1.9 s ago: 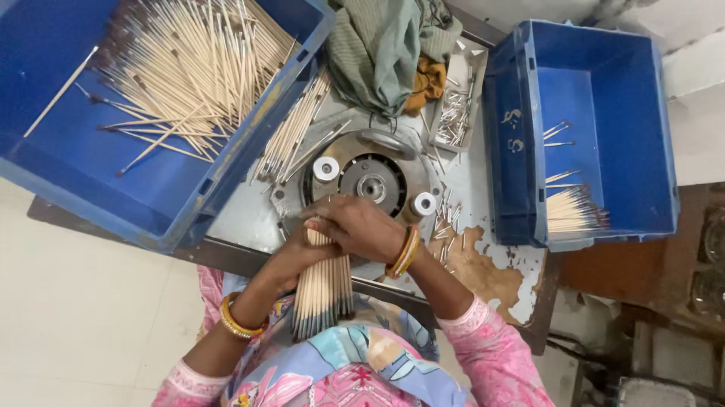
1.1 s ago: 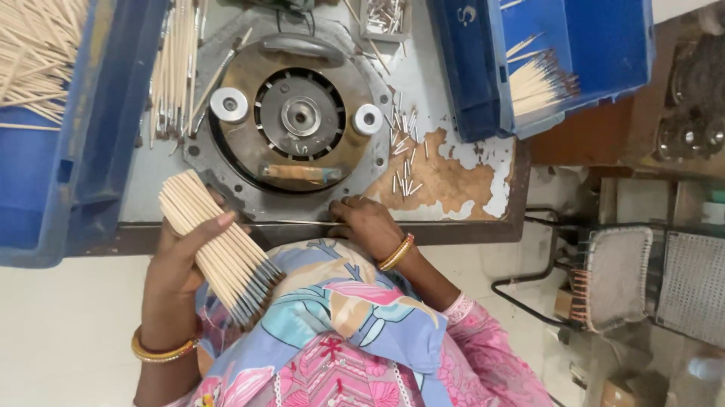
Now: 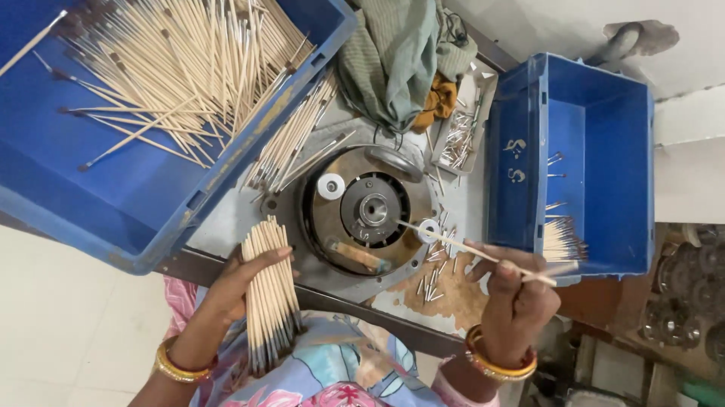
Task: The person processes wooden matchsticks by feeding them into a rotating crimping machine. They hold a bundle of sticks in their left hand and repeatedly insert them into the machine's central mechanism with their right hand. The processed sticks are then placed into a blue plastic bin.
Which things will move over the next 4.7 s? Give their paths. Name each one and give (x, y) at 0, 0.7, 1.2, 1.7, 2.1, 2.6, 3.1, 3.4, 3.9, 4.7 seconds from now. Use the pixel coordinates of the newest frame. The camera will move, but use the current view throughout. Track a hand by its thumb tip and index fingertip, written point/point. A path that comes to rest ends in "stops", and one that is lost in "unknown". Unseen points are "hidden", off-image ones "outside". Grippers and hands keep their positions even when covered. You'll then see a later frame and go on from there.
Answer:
large bundle of wooden sticks: (271, 294) (300, 276) (267, 306) (283, 284) (275, 298) (313, 297) (302, 297) (302, 290) (274, 296) (275, 307)
small bunch of wooden sticks: (481, 254) (340, 255) (387, 218) (450, 234) (403, 220) (357, 279) (351, 265) (373, 272) (398, 223) (334, 262)
left hand: (281, 254)/(284, 247) (323, 276)/(314, 239) (281, 278)/(276, 258) (306, 272)/(298, 248) (296, 281)/(291, 262) (338, 298)/(340, 263) (329, 288)/(332, 254) (329, 283)/(317, 243) (294, 271)/(288, 246) (302, 289)/(301, 266)
right hand: (510, 258)/(492, 251) (349, 266)/(349, 255) (386, 223)/(387, 217) (448, 234)/(435, 224) (392, 223)/(390, 215) (360, 284)/(358, 258) (355, 276)/(348, 260) (383, 279)/(374, 265) (403, 231)/(397, 216) (335, 269)/(332, 255)

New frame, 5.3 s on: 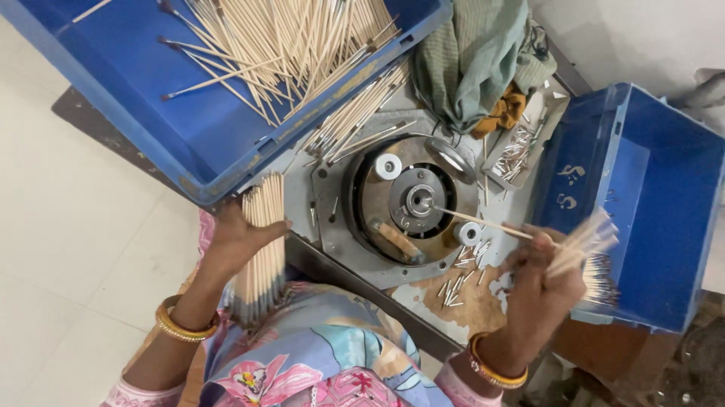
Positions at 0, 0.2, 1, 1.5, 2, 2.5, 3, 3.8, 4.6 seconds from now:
large bundle of wooden sticks: (261, 251) (253, 227) (343, 268) (171, 262) (174, 242) (266, 289) (320, 250) (344, 247) (329, 258)
small bunch of wooden sticks: (575, 246) (457, 203) (401, 245) (573, 277) (436, 199) (375, 230) (559, 254) (387, 242) (476, 234)
left hand: (285, 222)/(268, 193) (285, 214)/(260, 173) (373, 271)/(380, 229) (218, 234)/(221, 211) (228, 228)/(206, 204) (295, 283)/(292, 234) (344, 212)/(337, 196) (369, 257)/(373, 223) (365, 253)/(360, 225)
right hand: (530, 233)/(513, 230) (456, 214)/(454, 203) (387, 252)/(383, 245) (532, 233)/(519, 236) (441, 211)/(446, 199) (370, 246)/(366, 227) (526, 233)/(514, 233) (393, 256)/(392, 239) (449, 218)/(439, 214)

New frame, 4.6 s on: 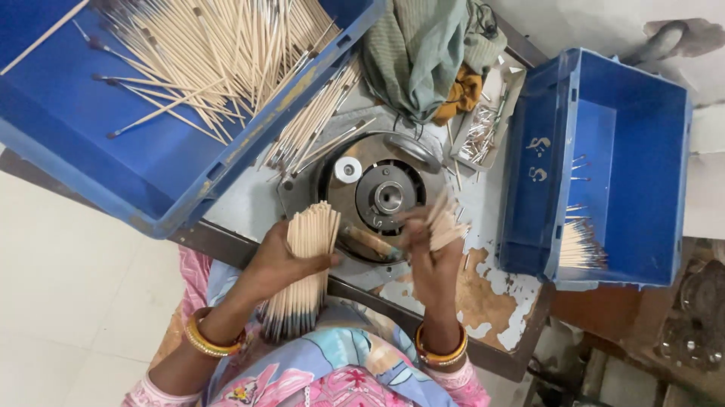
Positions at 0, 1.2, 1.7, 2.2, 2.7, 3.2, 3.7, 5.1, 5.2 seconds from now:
large bundle of wooden sticks: (301, 271) (304, 260) (291, 276) (298, 274) (315, 261) (292, 275) (304, 259) (315, 265) (310, 264)
small bunch of wooden sticks: (444, 224) (372, 243) (397, 196) (400, 195) (361, 246) (392, 197) (433, 199) (367, 255) (423, 234)
left hand: (336, 260)/(329, 233) (338, 263)/(337, 232) (306, 260)/(301, 239) (325, 249)/(317, 241) (344, 261)/(341, 227) (311, 256)/(308, 246) (334, 256)/(326, 240) (340, 272)/(346, 241) (342, 269)/(343, 241)
right hand: (415, 212)/(405, 209) (379, 252)/(381, 238) (406, 211)/(403, 191) (420, 211)/(428, 196) (381, 245)/(378, 231) (400, 211)/(404, 190) (425, 216)/(423, 204) (375, 266)/(371, 250) (411, 246)/(407, 233)

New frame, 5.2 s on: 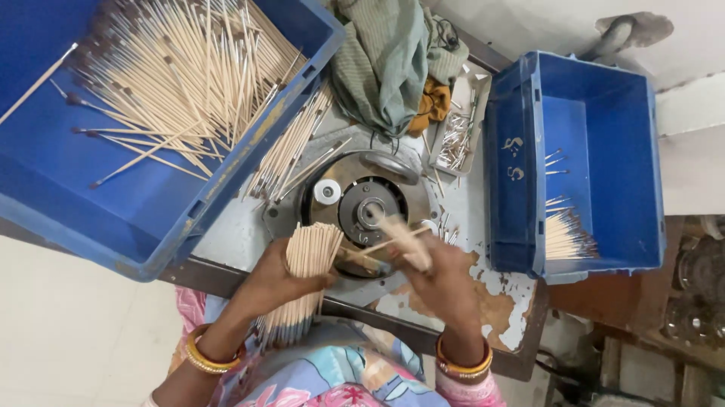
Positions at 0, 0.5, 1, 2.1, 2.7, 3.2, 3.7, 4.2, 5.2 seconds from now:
large bundle of wooden sticks: (299, 283) (283, 291) (290, 282) (283, 293) (281, 288) (295, 278) (280, 294) (288, 295) (279, 295)
small bunch of wooden sticks: (406, 241) (375, 204) (386, 210) (373, 211) (377, 209) (373, 246) (378, 210) (377, 211) (369, 209)
left hand: (331, 284)/(330, 256) (302, 276)/(298, 264) (317, 261)/(310, 245) (298, 277)/(295, 266) (300, 269)/(296, 257) (327, 276)/(329, 246) (296, 274)/(293, 260) (311, 264)/(307, 237) (296, 277)/(296, 259)
right hand: (395, 254)/(391, 242) (386, 224)/(384, 205) (404, 218)/(404, 200) (382, 221)/(380, 204) (392, 220)/(390, 199) (374, 258)/(370, 238) (379, 223)/(377, 204) (394, 225)/(395, 205) (375, 219)/(378, 204)

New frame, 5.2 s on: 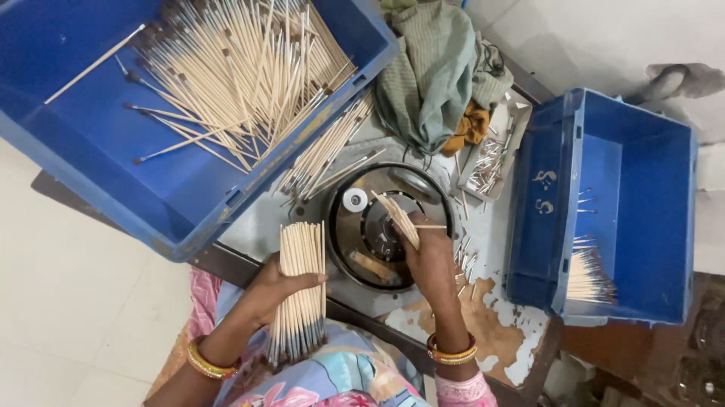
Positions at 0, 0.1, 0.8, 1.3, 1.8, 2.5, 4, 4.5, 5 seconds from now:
large bundle of wooden sticks: (300, 292) (304, 287) (303, 291) (315, 282) (321, 274) (312, 282) (259, 266) (334, 293) (296, 287)
small bunch of wooden sticks: (400, 220) (426, 228) (403, 223) (404, 224) (359, 267) (440, 230) (576, 265) hidden hidden
left hand: (319, 277)/(319, 259) (329, 276)/(323, 256) (321, 281)/(319, 266) (339, 276)/(339, 265) (344, 277)/(343, 249) (334, 275)/(328, 249) (268, 261)/(267, 248) (359, 299)/(355, 272) (310, 266)/(311, 254)
right hand: (404, 231)/(409, 216) (403, 243)/(404, 227) (407, 238)/(412, 220) (422, 240)/(424, 229) (380, 279)/(378, 257) (417, 245)/(419, 239) (584, 273)/(591, 263) (398, 284)/(408, 260) (485, 271)/(473, 265)

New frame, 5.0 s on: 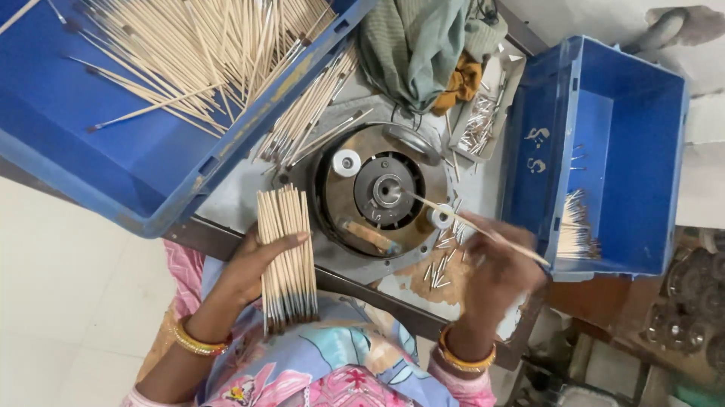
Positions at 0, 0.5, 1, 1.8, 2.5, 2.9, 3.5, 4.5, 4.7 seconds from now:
large bundle of wooden sticks: (287, 260) (289, 263) (277, 265) (234, 276) (230, 277) (248, 228) (288, 255) (289, 268) (299, 261)
small bunch of wooden sticks: (481, 230) (471, 206) (407, 220) (416, 218) (313, 232) (514, 226) (418, 186) (398, 188) (452, 208)
left hand: (299, 237)/(300, 225) (308, 250)/(305, 236) (299, 259)/(294, 243) (258, 258)/(249, 246) (256, 269)/(247, 248) (274, 223)/(265, 208) (309, 246)/(311, 234) (304, 248)/(304, 236) (327, 253)/(319, 233)
right hand: (483, 234)/(471, 228) (437, 200)/(420, 204) (429, 217)/(421, 211) (397, 222)/(389, 219) (319, 248)/(326, 227) (493, 221)/(484, 219) (414, 192)/(412, 184) (399, 199)/(396, 193) (424, 206)/(409, 208)

